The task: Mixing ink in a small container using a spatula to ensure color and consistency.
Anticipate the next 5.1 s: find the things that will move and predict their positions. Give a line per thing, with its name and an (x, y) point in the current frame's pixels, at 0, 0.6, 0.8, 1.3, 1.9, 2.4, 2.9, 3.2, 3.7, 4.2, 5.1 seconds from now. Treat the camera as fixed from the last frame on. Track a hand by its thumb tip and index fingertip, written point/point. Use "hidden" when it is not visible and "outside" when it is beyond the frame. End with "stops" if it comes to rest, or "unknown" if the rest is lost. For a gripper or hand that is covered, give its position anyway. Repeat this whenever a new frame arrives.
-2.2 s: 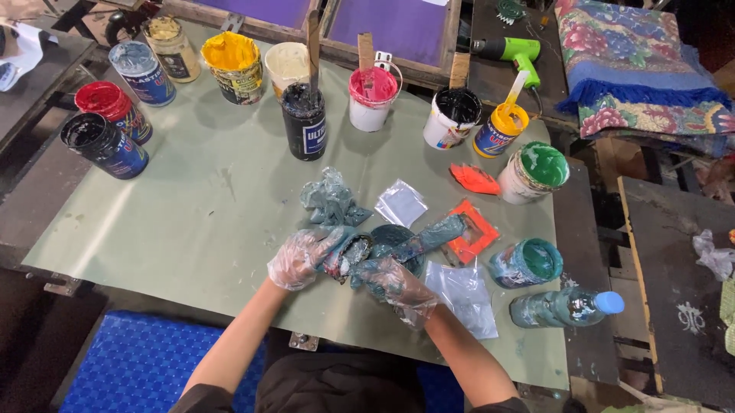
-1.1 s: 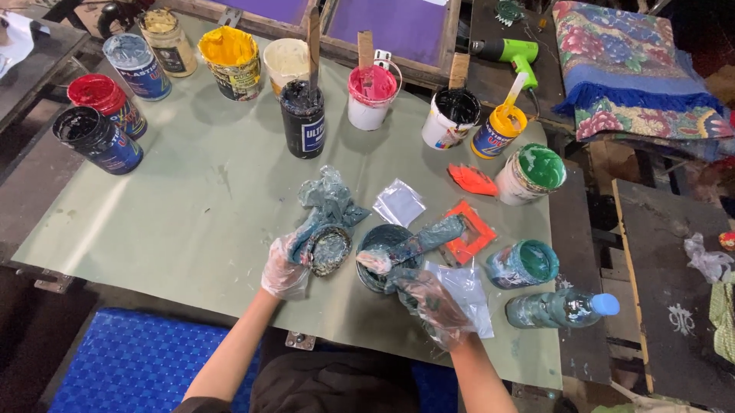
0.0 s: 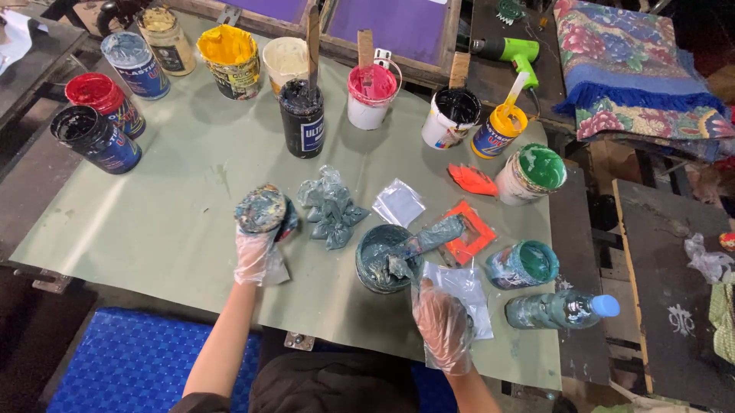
small ink-crusted cup: (265, 213) (264, 205) (264, 196) (262, 195) (291, 215) (314, 231) (308, 225) (313, 229) (325, 236) (343, 253) (335, 252)
left hand: (260, 222)/(276, 214) (245, 213)/(256, 203) (241, 212)/(249, 201) (253, 205)/(259, 203) (280, 215)/(301, 209) (312, 257)/(328, 221) (325, 248)/(324, 219) (328, 245)/(319, 219) (333, 249)/(320, 224) (359, 276)/(340, 227) (355, 278)/(337, 229)
right hand: (423, 290)/(428, 281) (434, 291)/(419, 286) (425, 290)/(427, 291) (423, 295)/(427, 288) (419, 294)/(425, 302) (422, 299)/(428, 297) (417, 298)/(425, 298) (420, 293)/(424, 298) (425, 292)/(431, 302) (416, 291)/(436, 299) (420, 290)/(432, 309)

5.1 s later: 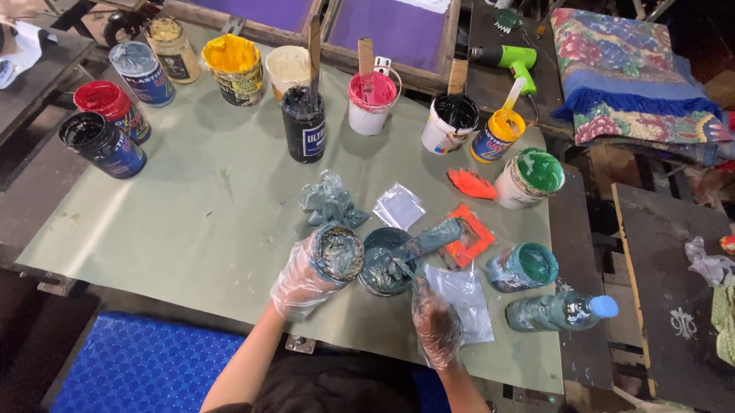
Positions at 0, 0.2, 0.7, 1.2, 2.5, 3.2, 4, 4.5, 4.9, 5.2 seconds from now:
small ink-crusted cup: (336, 254) (337, 252) (337, 253) (336, 254) (334, 256) (332, 253) (329, 253) (338, 261) (349, 271) (349, 276)
small thin spatula: (408, 272) (407, 269) (406, 272) (403, 273) (402, 274) (405, 272) (410, 281) (420, 266) (382, 270) (363, 274)
left hand: (356, 279)/(338, 231) (354, 274)/(340, 232) (353, 268)/(340, 229) (356, 272)/(342, 229) (352, 274)/(335, 230) (348, 270)/(335, 230) (345, 271)/(329, 229) (357, 284)/(343, 237) (364, 298)/(361, 251) (355, 296)/(350, 248)
right hand: (421, 292)/(433, 309) (417, 288)/(433, 307) (426, 296)/(422, 285) (416, 294)/(423, 290) (411, 293)/(431, 317) (418, 299)/(419, 279) (443, 304)/(427, 293) (447, 289)/(440, 266) (409, 280)/(406, 279) (383, 287)/(377, 280)

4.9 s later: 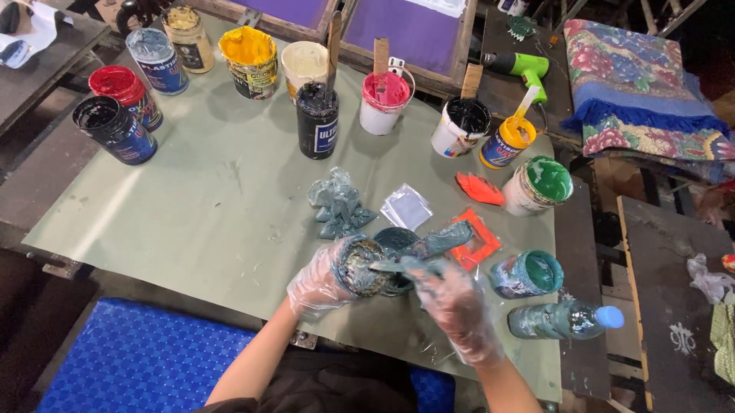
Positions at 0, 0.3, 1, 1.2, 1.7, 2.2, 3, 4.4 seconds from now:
small ink-crusted cup: (361, 266) (360, 271) (352, 270) (360, 277) (356, 291) (337, 284) (297, 210) (277, 174)
small thin spatula: (394, 267) (373, 270) (360, 267) (360, 266) (370, 276) (389, 284) (420, 266) (415, 263)
left hand: (375, 294)/(372, 247) (364, 292)/(362, 243) (359, 300)/(364, 250) (364, 303)/(370, 253) (350, 304)/(353, 251) (339, 283)/(340, 240) (312, 240)/(317, 213) (364, 247)/(348, 206)
right hand: (421, 278)/(418, 277) (393, 284)/(387, 277) (373, 287)/(370, 273) (374, 284)/(368, 273) (377, 285)/(379, 282) (417, 300)/(413, 290) (441, 286)/(442, 274) (422, 268)/(434, 262)

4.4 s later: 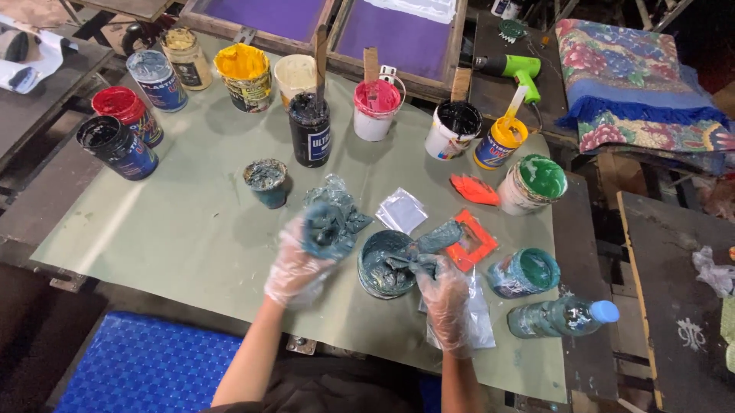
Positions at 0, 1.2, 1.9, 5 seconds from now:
small thin spatula: (405, 262) (350, 235) (260, 169) (281, 159)
wide ink-covered spatula: (428, 243) (424, 243) (418, 259) (388, 249)
left hand: (350, 245)/(334, 206) (357, 235)/(353, 223) (254, 173)/(248, 162) (393, 254)/(395, 232)
right hand: (413, 265)/(424, 259) (419, 243)/(428, 229) (430, 266)/(428, 250) (414, 212)/(423, 191)

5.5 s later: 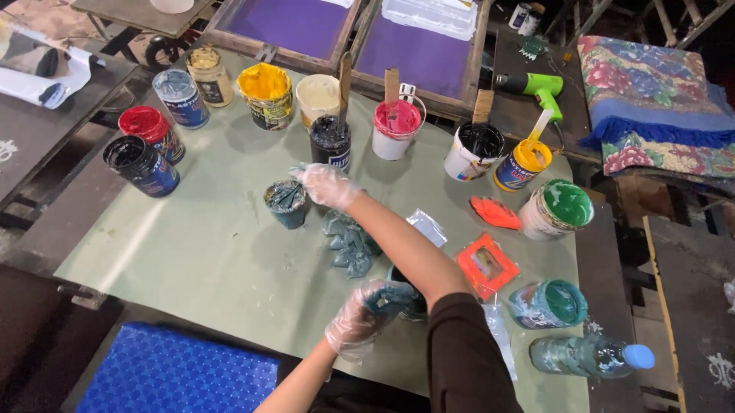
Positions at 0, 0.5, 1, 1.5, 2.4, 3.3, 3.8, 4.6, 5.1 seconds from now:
small thin spatula: (289, 192) (289, 193) (443, 272) hidden hidden hidden (457, 298) (429, 298) (435, 293)
wide ink-covered spatula: (402, 299) (395, 301) (390, 288) (404, 282) (405, 282) (406, 285) (406, 318) (408, 313) (404, 310)
left hand: (398, 310)/(405, 292) (396, 308)/(401, 295) (395, 275)/(388, 255) (402, 269)/(396, 251) (393, 271)/(385, 243) (394, 271)/(388, 244) (386, 336)/(403, 324) (389, 344)/(399, 340) (382, 313)/(396, 309)
right hand: (303, 184)/(306, 174) (311, 180)/(307, 189) (437, 276)/(454, 268) (429, 299)/(440, 312) (452, 311)/(442, 306) (454, 316)/(450, 302) (475, 313)/(480, 313) (446, 313)/(447, 302) (448, 315)/(467, 326)

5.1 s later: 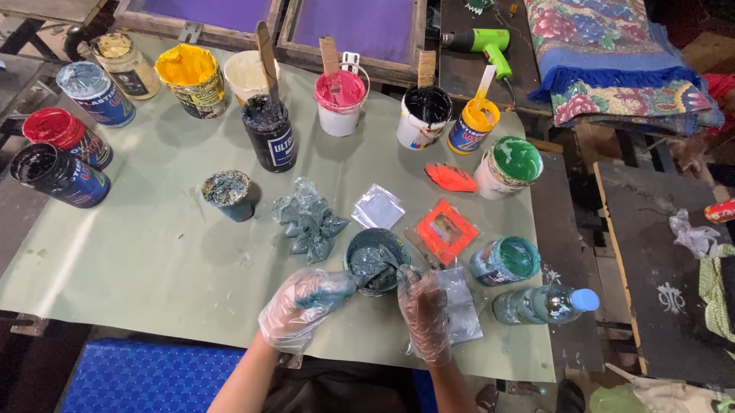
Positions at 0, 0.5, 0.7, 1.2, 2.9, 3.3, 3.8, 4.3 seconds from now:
small thin spatula: (389, 258) (394, 258) (395, 259) (400, 268) (398, 266) (387, 264) (391, 260) (405, 270)
wide ink-covered spatula: (354, 279) (353, 266) (352, 267) (353, 270) (342, 241) (343, 247) stops
left hand: (331, 284)/(348, 279) (329, 284)/(335, 268) (341, 288)/(339, 262) (349, 294)/(347, 281) (337, 258)/(327, 238) (342, 266)/(332, 244) (336, 270)/(326, 246) (337, 270)/(328, 245)
right hand: (406, 279)/(418, 286) (415, 290)/(405, 276) (419, 297)/(404, 282) (423, 302)/(411, 289) (414, 294)/(420, 290) (420, 286)/(402, 275) (432, 279)/(405, 274) (436, 286)/(440, 289)

